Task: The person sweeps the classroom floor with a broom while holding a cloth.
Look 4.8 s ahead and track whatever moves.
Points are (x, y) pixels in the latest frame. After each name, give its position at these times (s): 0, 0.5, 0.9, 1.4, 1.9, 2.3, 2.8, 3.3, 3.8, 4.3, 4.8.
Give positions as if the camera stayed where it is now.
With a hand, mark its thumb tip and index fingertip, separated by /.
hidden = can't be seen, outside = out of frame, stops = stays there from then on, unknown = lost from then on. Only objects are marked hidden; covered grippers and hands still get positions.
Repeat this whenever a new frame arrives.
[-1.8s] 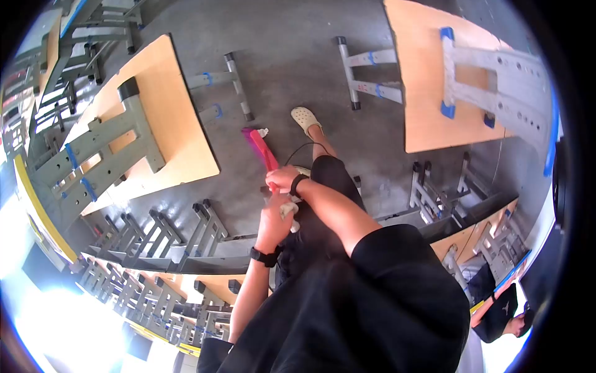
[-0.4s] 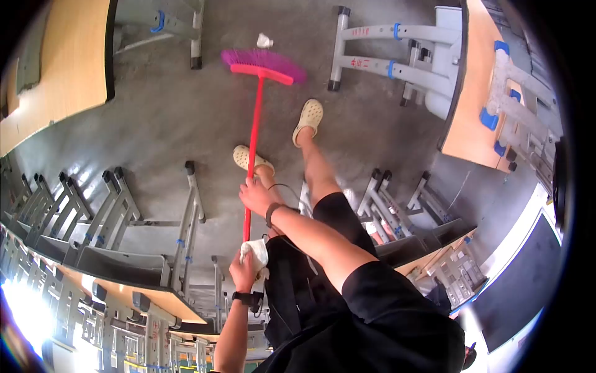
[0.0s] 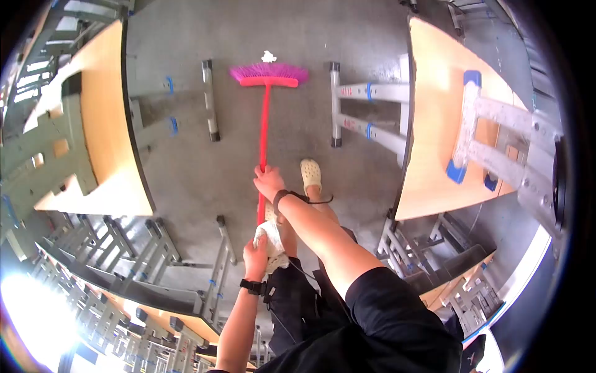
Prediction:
red broom with pink bristles: (264, 135) (247, 19) outside outside hidden hidden hidden hidden hidden hidden hidden
white cleaning cloth: (271, 244) (265, 103) outside outside hidden hidden hidden hidden hidden hidden hidden
crumpled white paper ball: (268, 57) outside outside outside outside outside outside outside hidden hidden hidden
left hand: (264, 235)/(263, 238) (245, 85)/(258, 97) outside outside unknown
right hand: (260, 180)/(260, 177) (248, 57)/(256, 59) outside/(246, 0) outside outside unknown

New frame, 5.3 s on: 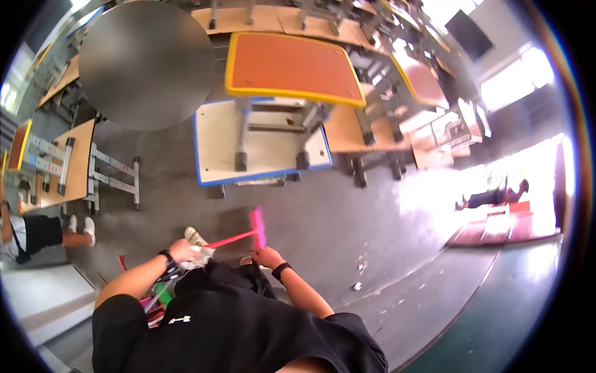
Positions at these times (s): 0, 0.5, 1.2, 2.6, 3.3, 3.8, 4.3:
red broom with pink bristles: (235, 238) (133, 202) (113, 123) (68, 96) (48, 133) (51, 140) (53, 145)
white cleaning cloth: (198, 256) (119, 239) (103, 155) (74, 89) (50, 119) (47, 126) (48, 127)
left hand: (198, 254)/(190, 254) (112, 236)/(112, 241) (99, 153)/(103, 158) (70, 92)/(73, 91) (48, 122)/(51, 122) (45, 129)/(48, 130) (45, 129)/(49, 133)
right hand: (253, 254)/(252, 252) (172, 227)/(175, 226) (128, 133)/(129, 132) (78, 94)/(73, 98) (54, 134)/(53, 135) (55, 141)/(54, 144) (55, 143)/(54, 145)

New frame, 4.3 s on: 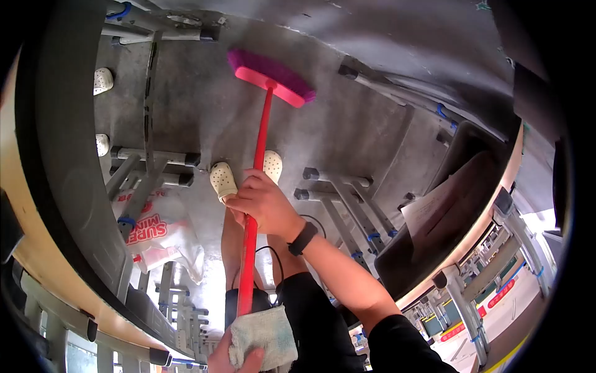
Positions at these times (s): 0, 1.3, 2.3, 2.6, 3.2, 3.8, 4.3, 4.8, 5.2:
red broom with pink bristles: (260, 154) (255, 132) (254, 155) (195, 109) (279, 148) (234, 130) (326, 173) (292, 184) (356, 195)
white cleaning cloth: (264, 339) (247, 336) (248, 341) (207, 296) (246, 333) (256, 314) (292, 330) (253, 346) (295, 315)
bent white wrapper strip: hidden hidden hidden (271, 37) (330, 83) (355, 112) (355, 112) (355, 112) hidden
left hand: (255, 348)/(232, 331) (235, 351)/(232, 335) (235, 345)/(231, 324) (191, 299)/(193, 284) (236, 334)/(230, 313) (245, 316)/(242, 302) (283, 328)/(277, 309) (244, 349)/(240, 337) (295, 318)/(283, 300)
right hand: (240, 211)/(234, 207) (219, 231)/(229, 224) (222, 230)/(237, 222) (177, 171)/(185, 166) (235, 210)/(245, 204) (209, 180)/(220, 176) (285, 205)/(292, 203) (250, 249)/(256, 247) (311, 217)/(315, 216)

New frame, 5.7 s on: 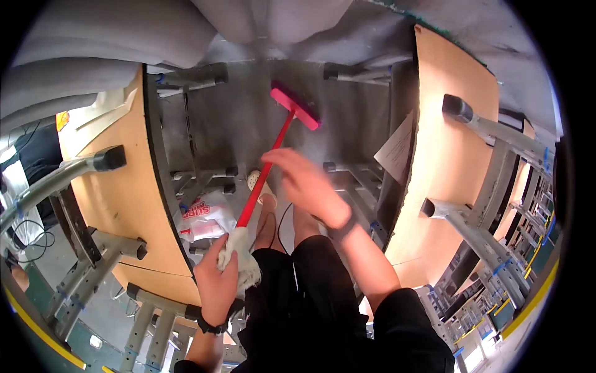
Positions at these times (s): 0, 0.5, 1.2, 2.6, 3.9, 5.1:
red broom with pink bristles: (277, 145) (271, 170) (292, 165) (301, 175) (310, 165) (296, 168)
white cleaning cloth: (240, 258) (252, 248) (283, 250) (288, 252) stops
left hand: (232, 256)/(224, 239) (245, 251)/(244, 230) (284, 255)/(282, 235) (284, 256)/(285, 237) stops

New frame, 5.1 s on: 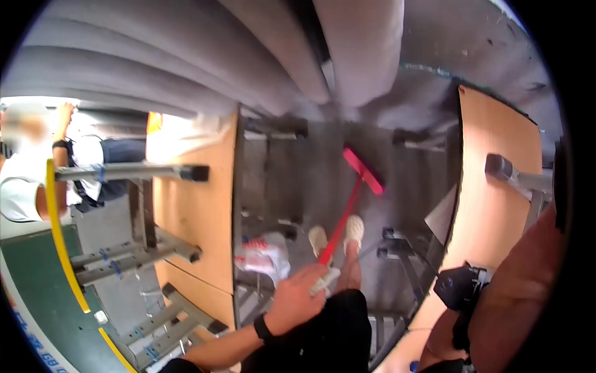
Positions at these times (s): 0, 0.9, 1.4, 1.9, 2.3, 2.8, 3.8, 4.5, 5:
red broom with pink bristles: (346, 213) (336, 209) (346, 198) (328, 204) (328, 214) (345, 208) (296, 281) (304, 275) (311, 276)
white cleaning cloth: (325, 281) (295, 296) (300, 300) (311, 321) (363, 309) (365, 305) outside (286, 366) (305, 350)
bent white wrapper strip: hidden hidden (356, 186) (356, 186) (356, 186) (356, 186) (327, 231) (348, 225) (348, 225)
left hand: (321, 286)/(326, 269) (291, 295)/(291, 278) (299, 302)/(296, 285) (312, 321)/(306, 300) (358, 301)/(350, 285) (361, 301)/(354, 277) outside/(278, 368) (281, 364)/(289, 352) (304, 348)/(301, 332)
right hand: (479, 278)/(513, 249) (321, 225)/(333, 219) (334, 231)/(343, 214) (323, 247)/(334, 228) (341, 235)/(341, 226) (357, 224)/(356, 219) (295, 288)/(297, 281) (307, 279)/(311, 272) (319, 273)/(319, 273)

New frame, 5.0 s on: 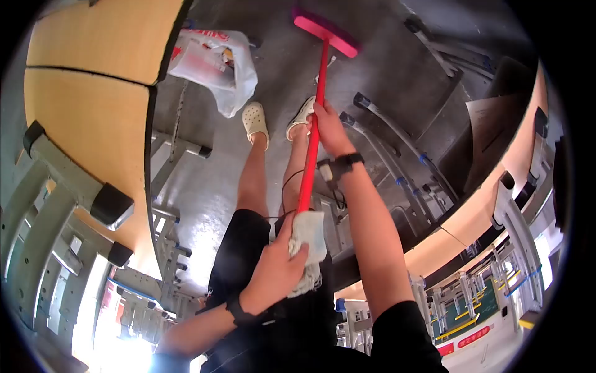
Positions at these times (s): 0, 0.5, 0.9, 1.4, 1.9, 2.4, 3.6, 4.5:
red broom with pink bristles: (319, 98) (313, 86) (287, 125) (287, 155) (299, 134) (253, 183) (256, 203) (324, 217)
white cleaning cloth: (306, 250) (305, 207) (284, 248) (283, 284) (284, 245) (236, 293) (246, 301) (269, 253)
bent white wrapper strip: (328, 65) (328, 65) (311, 78) (292, 104) (277, 114) (236, 138) hidden (266, 142)
left hand: (307, 245)/(291, 209) (309, 207)/(304, 177) (281, 244)/(282, 227) (278, 282)/(271, 257) (280, 244)/(277, 221) (234, 293)/(230, 272) (243, 300)/(239, 281) (265, 256)/(276, 242)
right hand: (315, 103)/(311, 104) (315, 103)/(316, 100) (287, 153)/(291, 148) (285, 161)/(286, 157) (303, 134)/(304, 134) (251, 198)/(255, 191) (254, 204)/(256, 197) (328, 208)/(325, 207)

